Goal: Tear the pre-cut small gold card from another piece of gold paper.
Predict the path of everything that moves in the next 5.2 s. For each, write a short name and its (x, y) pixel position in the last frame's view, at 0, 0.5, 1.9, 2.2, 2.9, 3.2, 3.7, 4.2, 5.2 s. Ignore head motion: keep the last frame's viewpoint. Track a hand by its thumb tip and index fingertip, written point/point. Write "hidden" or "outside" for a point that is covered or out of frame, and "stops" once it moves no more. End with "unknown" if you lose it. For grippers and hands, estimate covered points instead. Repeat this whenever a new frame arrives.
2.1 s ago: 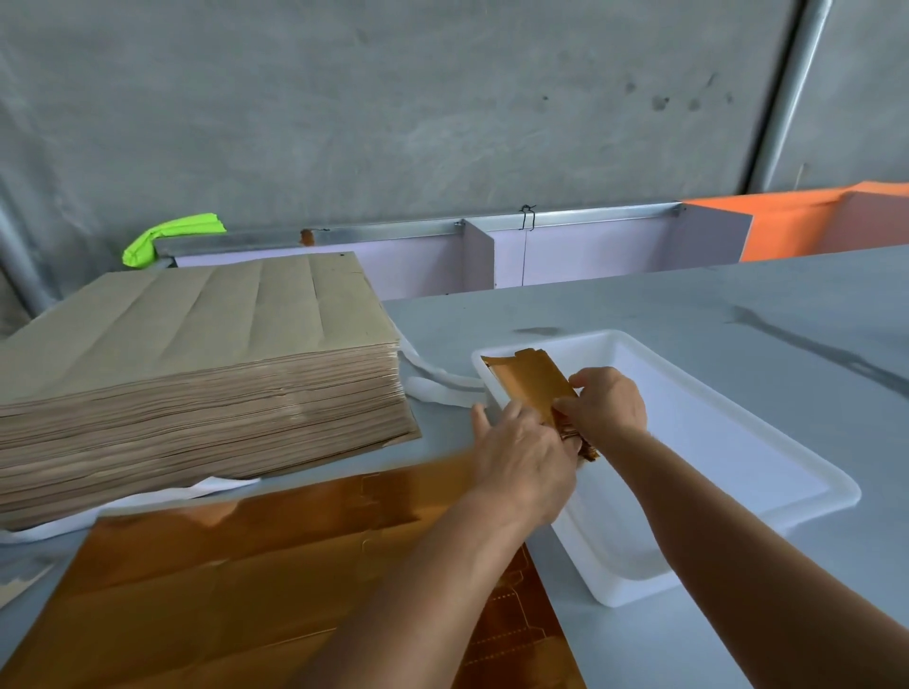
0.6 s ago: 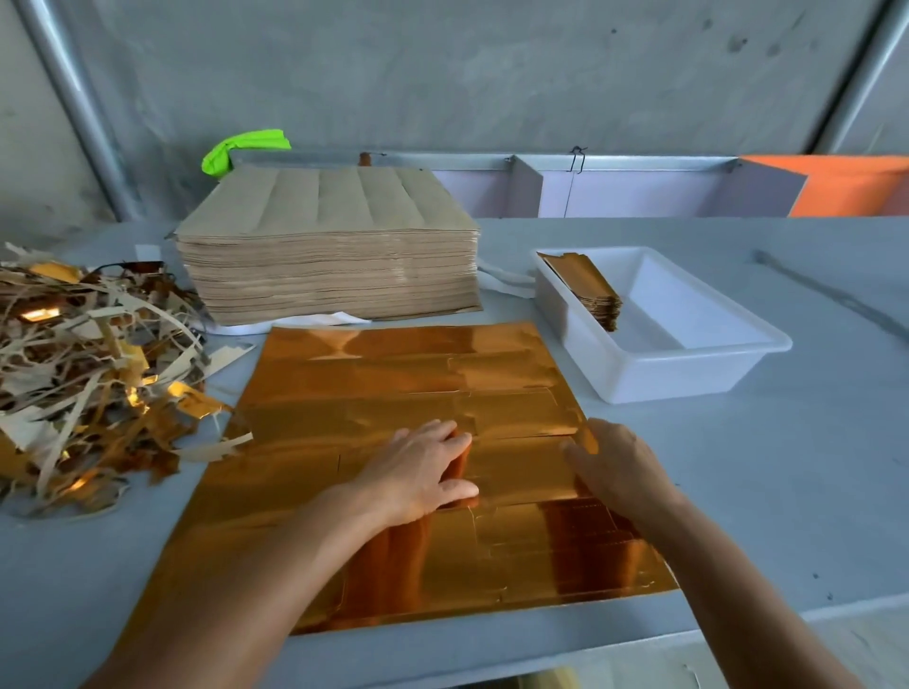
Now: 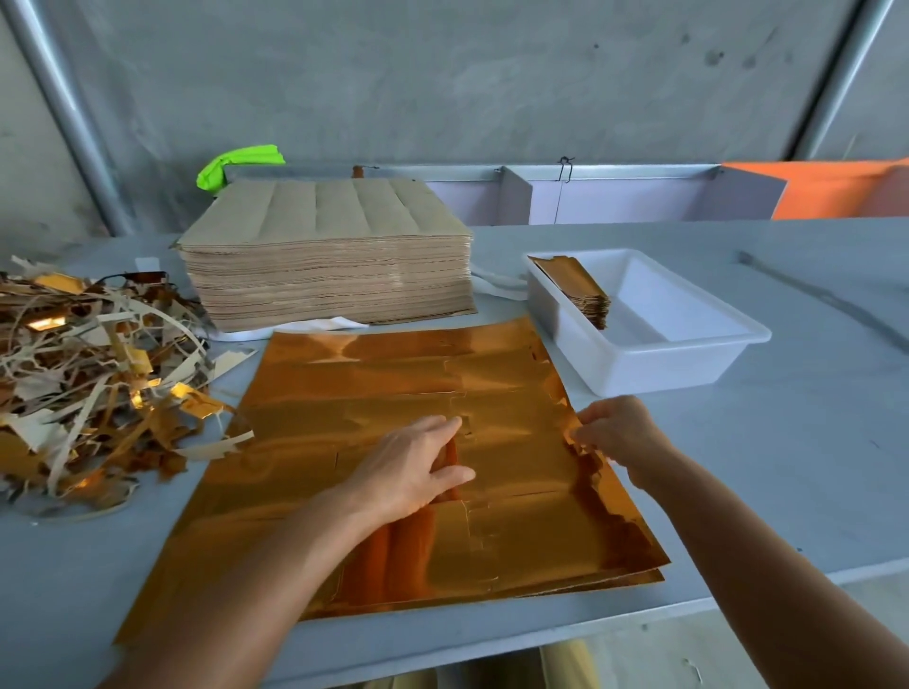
large pre-cut gold sheet: (402, 462) (391, 466) (382, 474) (380, 474) (375, 473) stops
fanned bunch of small gold cards: hidden hidden hidden (548, 481) (568, 491) (610, 461) (525, 417) (502, 405) (548, 420)
left hand: (475, 468)/(464, 407) (579, 564)/(554, 493) (498, 450)/(525, 456) (454, 427)/(478, 433) (493, 409)/(475, 434) (441, 383)/(442, 419) (515, 405)/(472, 319) (507, 316)/(494, 304) (409, 344)/(409, 333)
right hand: (572, 432)/(566, 429) (553, 386)/(556, 392) (494, 445)/(513, 424) (554, 449)/(523, 465) (593, 459)/(583, 476) (608, 457)/(608, 474) (528, 413)/(508, 430) (511, 396)/(501, 387) (551, 414)/(539, 419)

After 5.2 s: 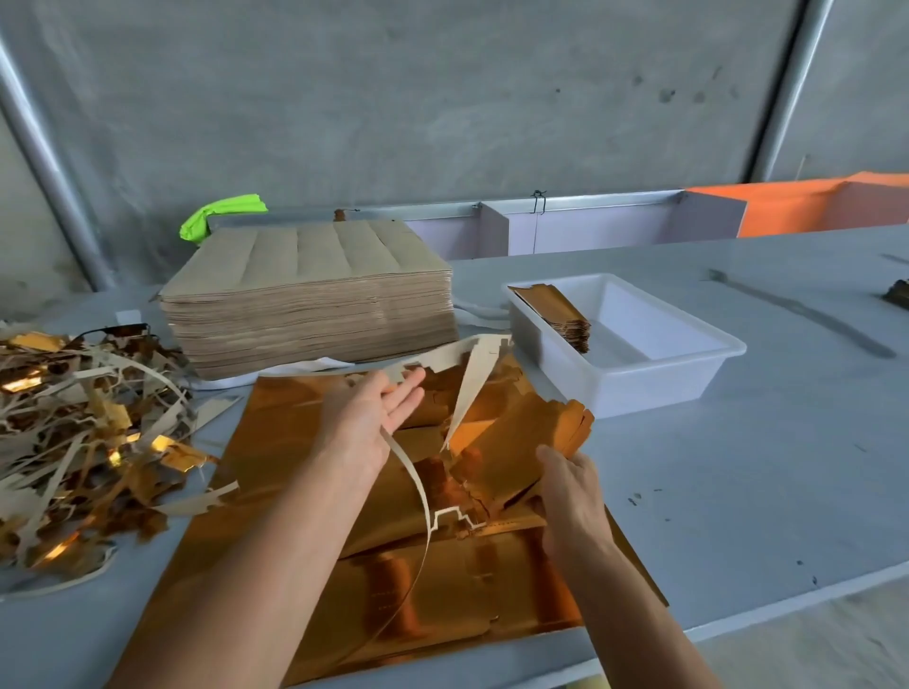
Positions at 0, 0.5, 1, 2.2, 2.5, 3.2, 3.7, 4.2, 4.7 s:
large pre-cut gold sheet: (366, 511) (366, 513) (367, 513) (365, 501) (362, 499) (363, 497) (362, 491) (364, 485) (358, 478)
fanned bunch of small gold cards: (537, 448) (549, 456) (555, 444) (475, 395) (507, 404) (524, 401) (542, 429) (585, 410) (476, 388)
left hand: (394, 380)/(393, 369) (362, 345)/(348, 335) (369, 340)/(358, 337) (449, 373)/(446, 393) (392, 369)/(385, 369) (381, 378)/(378, 381) (391, 393)/(394, 382) (427, 408)/(423, 403) (472, 382)/(484, 393)
right hand: (540, 441)/(528, 447) (550, 452)/(545, 457) (570, 437)/(560, 441) (454, 406)/(448, 392) (519, 395)/(504, 405) (540, 393)/(528, 401) (559, 418)/(545, 419) (609, 401)/(592, 416) (464, 409)/(454, 377)

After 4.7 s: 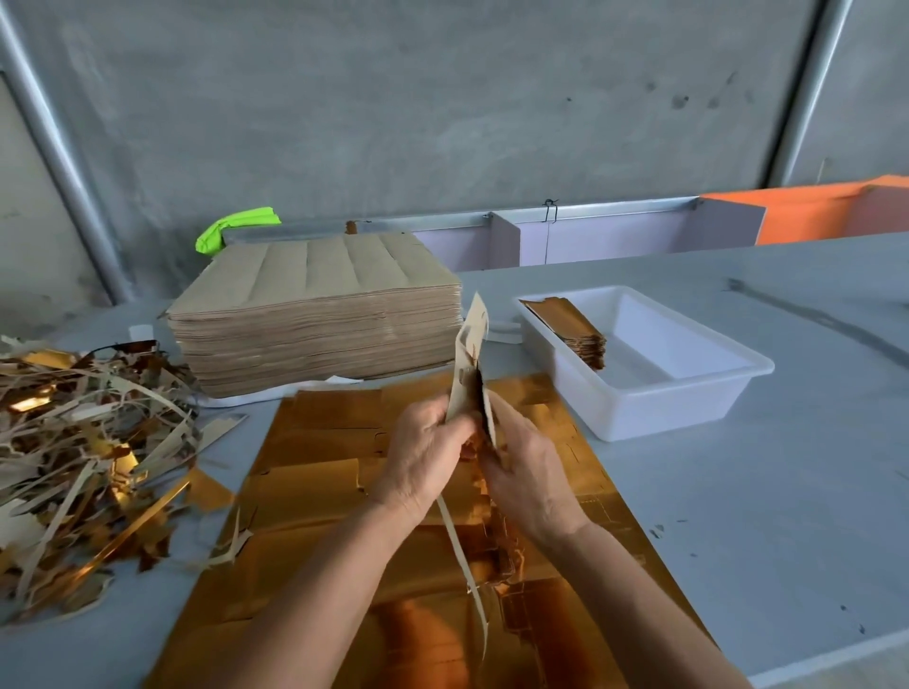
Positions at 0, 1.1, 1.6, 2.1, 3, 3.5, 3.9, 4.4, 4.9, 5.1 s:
large pre-cut gold sheet: (362, 509) (362, 502) (369, 473) (371, 489) (369, 476) (360, 495) (357, 500) (371, 495) (361, 502) (357, 504)
fanned bunch of small gold cards: (486, 412) (555, 446) (615, 406) (599, 431) (619, 426) (668, 384) (648, 394) (599, 400) (698, 391) (658, 384)
left hand: (481, 406)/(495, 418) (412, 446)/(435, 391) (465, 470)/(475, 465) (558, 483)/(483, 374) (513, 484)/(538, 421) (434, 394)/(442, 391) (458, 424)/(461, 347) (547, 449)/(525, 452) (492, 472)/(473, 426) (466, 442)/(449, 345)
right hand: (473, 435)/(462, 400) (559, 439)/(552, 441) (627, 399)/(632, 399) (599, 433)/(592, 440) (654, 416)/(638, 426) (688, 378)/(688, 378) (666, 379)/(668, 371) (620, 397)/(618, 404) (727, 384)/(721, 385) (679, 374)/(665, 379)

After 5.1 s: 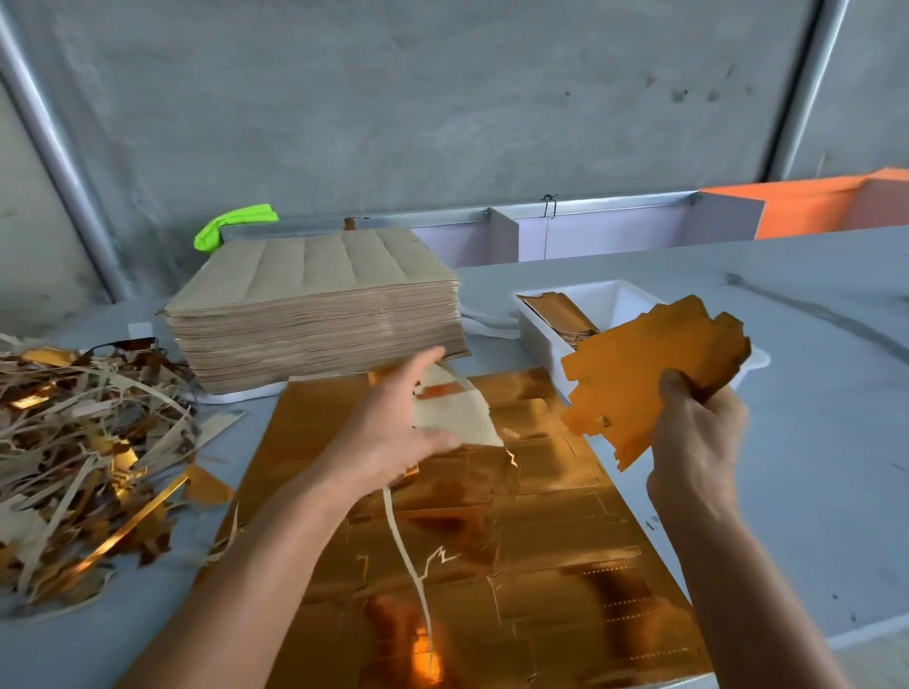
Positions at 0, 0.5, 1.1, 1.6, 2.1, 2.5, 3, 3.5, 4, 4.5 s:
large pre-cut gold sheet: (355, 497) (348, 499) (346, 498) (346, 503) (350, 500) (346, 501) (355, 498) (351, 498) (349, 527) (351, 543)
fanned bunch of small gold cards: (653, 376) (536, 353) (487, 398) (526, 468) (559, 482) (519, 454) (602, 455) (551, 464) (579, 468) (600, 521)
left hand: (463, 436)/(446, 339) (448, 384)/(471, 374) (444, 351)/(475, 351) (459, 391)/(440, 405) (364, 370)/(362, 416) (512, 465)/(505, 444) (384, 439)/(391, 432) (312, 501)/(338, 428) (473, 578)/(468, 506) (407, 673)/(411, 644)
right hand: (674, 367)/(660, 371) (539, 365)/(527, 335) (471, 400)/(452, 412) (535, 416)/(531, 445) (583, 430)/(577, 433) (526, 412)/(523, 416) (588, 434)/(609, 422) (536, 435)/(546, 425) (568, 445)/(583, 442) (583, 486)/(600, 470)

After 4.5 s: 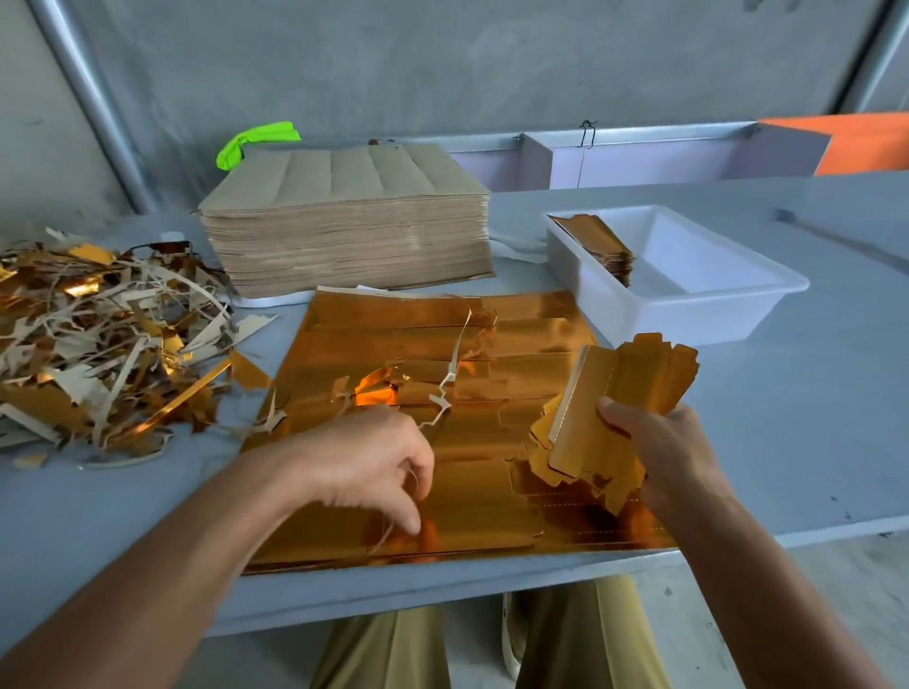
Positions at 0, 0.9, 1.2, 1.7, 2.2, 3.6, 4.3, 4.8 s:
large pre-cut gold sheet: (381, 419) (371, 402) (384, 420) (385, 424) (360, 417) (382, 431) (372, 437) (368, 428)
fanned bunch of small gold cards: (614, 418) (573, 416) (554, 385) (551, 395) (607, 418) (542, 365) (594, 408) (644, 425)
left hand: (429, 523)/(433, 502) (436, 343)/(415, 373) (528, 370)/(516, 400) (530, 471)/(517, 390) (417, 418)/(422, 405) (512, 433)/(519, 413) (487, 448)/(460, 403) (411, 367)/(402, 380)
right hand: (601, 384)/(619, 373) (562, 394)/(569, 391) (510, 404)/(499, 424) (565, 378)/(548, 396) (621, 378)/(624, 377) (538, 371)/(503, 395) (598, 377)/(608, 379) (641, 395)/(653, 390)

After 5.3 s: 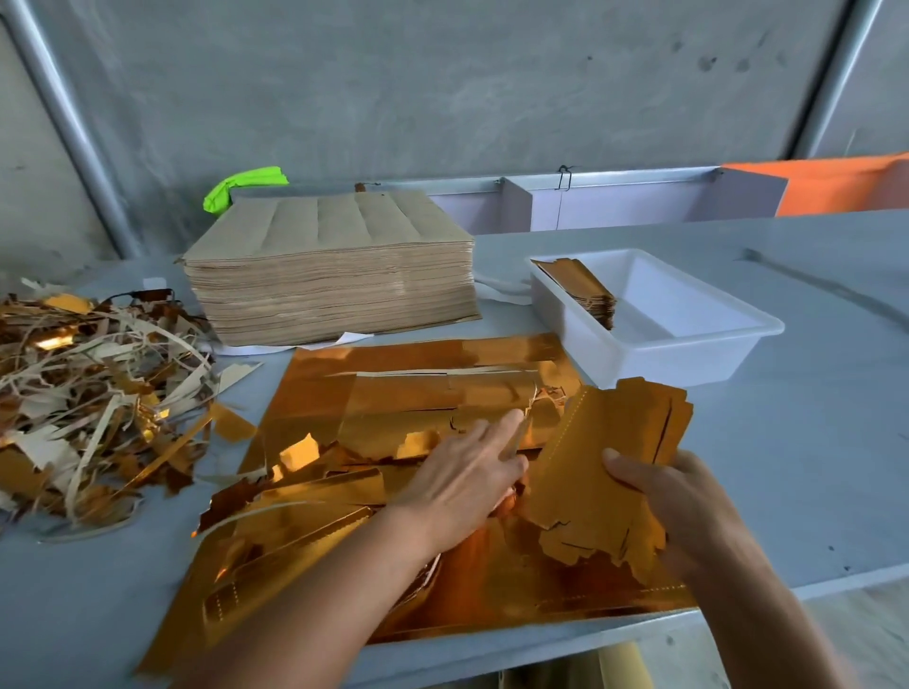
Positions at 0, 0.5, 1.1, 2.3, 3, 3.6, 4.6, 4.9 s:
large pre-cut gold sheet: (362, 490) (358, 485) (371, 487) (347, 490) (389, 479) (357, 487) (365, 494) (364, 490)
fanned bunch of small gold cards: (608, 469) (637, 452) (567, 426) (656, 427) (583, 389) (592, 437) (669, 427) (670, 444)
left hand: (507, 477)/(520, 453) (461, 403)/(458, 408) (489, 469)/(524, 443) (421, 407)/(426, 378) (543, 455)/(547, 448) (406, 400)/(418, 385) (499, 447)/(462, 439) (485, 429)/(477, 404)
right hand: (601, 441)/(612, 431) (629, 433)/(625, 447) (541, 417)/(527, 423) (641, 431)/(643, 437) (590, 389)/(559, 429) (622, 407)/(619, 424) (654, 421)/(666, 423) (655, 427)/(674, 423)

